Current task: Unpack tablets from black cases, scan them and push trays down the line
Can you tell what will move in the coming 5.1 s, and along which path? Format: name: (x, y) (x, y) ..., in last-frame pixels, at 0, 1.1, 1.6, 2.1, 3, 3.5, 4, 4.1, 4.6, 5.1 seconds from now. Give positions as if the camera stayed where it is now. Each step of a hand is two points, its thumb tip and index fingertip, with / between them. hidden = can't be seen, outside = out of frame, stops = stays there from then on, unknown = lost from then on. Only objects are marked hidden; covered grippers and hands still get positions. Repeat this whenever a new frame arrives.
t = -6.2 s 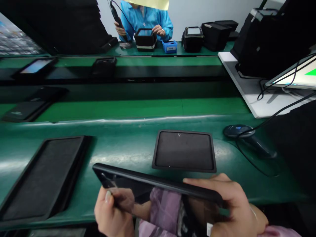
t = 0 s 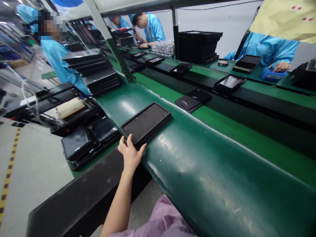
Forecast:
black tablet with white label: (194, 99) (194, 99) (211, 105) (243, 136) (267, 204) (258, 192) (250, 188) (251, 187) (259, 189) (254, 189)
flat-backed black foam tray: (194, 101) (194, 101) (211, 108) (240, 138) (245, 195) stops
left hand: (144, 143)/(132, 135) (185, 126)/(181, 117) (200, 105)/(195, 105) (234, 133)/(234, 134) (223, 196)/(212, 163) (212, 156)/(208, 154) (212, 159)/(209, 157) (212, 159)/(211, 157) (214, 160)/(214, 158) (215, 163)/(214, 156)

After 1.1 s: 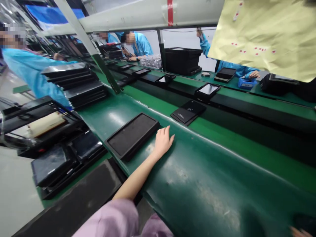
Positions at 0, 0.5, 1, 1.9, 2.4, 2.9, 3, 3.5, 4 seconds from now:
black tablet with white label: (188, 111) (194, 114) (219, 139) (234, 200) (220, 190) stops
flat-backed black foam tray: (189, 114) (195, 116) (219, 142) (229, 198) (231, 198) stops
left hand: (173, 135)/(169, 127) (186, 114)/(183, 113) (217, 138)/(218, 139) (212, 204)/(200, 170) (199, 162)/(196, 161) (200, 166)/(198, 165) (200, 166)/(199, 164) (201, 167)/(201, 164) (202, 169)/(202, 163)

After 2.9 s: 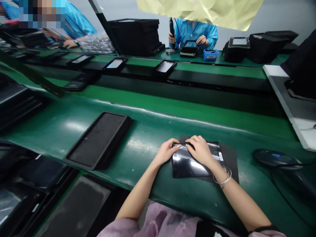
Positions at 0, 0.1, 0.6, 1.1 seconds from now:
right hand: (187, 144)/(185, 142) (187, 145)/(184, 143) (188, 144)/(184, 141) (226, 152)/(224, 147)

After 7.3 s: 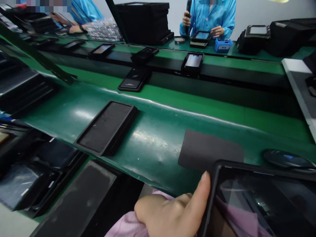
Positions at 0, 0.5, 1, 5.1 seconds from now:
black tablet with white label: hidden (261, 201) (212, 153) hidden
flat-backed black foam tray: (211, 152) (211, 152) (211, 152) (100, 125)

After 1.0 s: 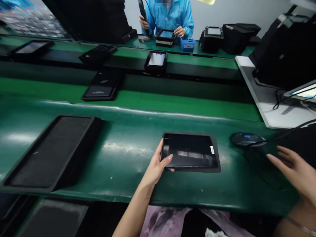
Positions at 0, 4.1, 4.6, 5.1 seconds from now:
flat-backed black foam tray: (193, 153) (42, 153) hidden hidden
left hand: (174, 155)/(164, 138) (61, 167)/(53, 171) unknown

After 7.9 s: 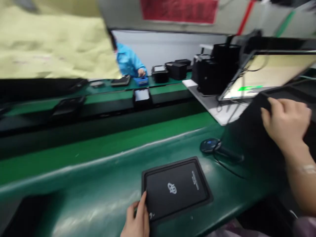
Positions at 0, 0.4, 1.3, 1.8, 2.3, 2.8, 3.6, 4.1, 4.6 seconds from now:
black tablet with colourful screen: hidden (182, 180) (165, 173) (166, 171) (166, 173) (166, 174) (166, 174) (165, 174) (164, 175)
black foam tray: hidden (178, 183) (170, 183) stops
right hand: (258, 112)/(264, 103) (166, 179)/(164, 170) (150, 201)/(156, 205) (140, 172)/(138, 171) (140, 173)/(136, 173) (139, 173)/(135, 172) (139, 173)/(135, 172) (138, 174)/(134, 174) (95, 111)/(100, 88)

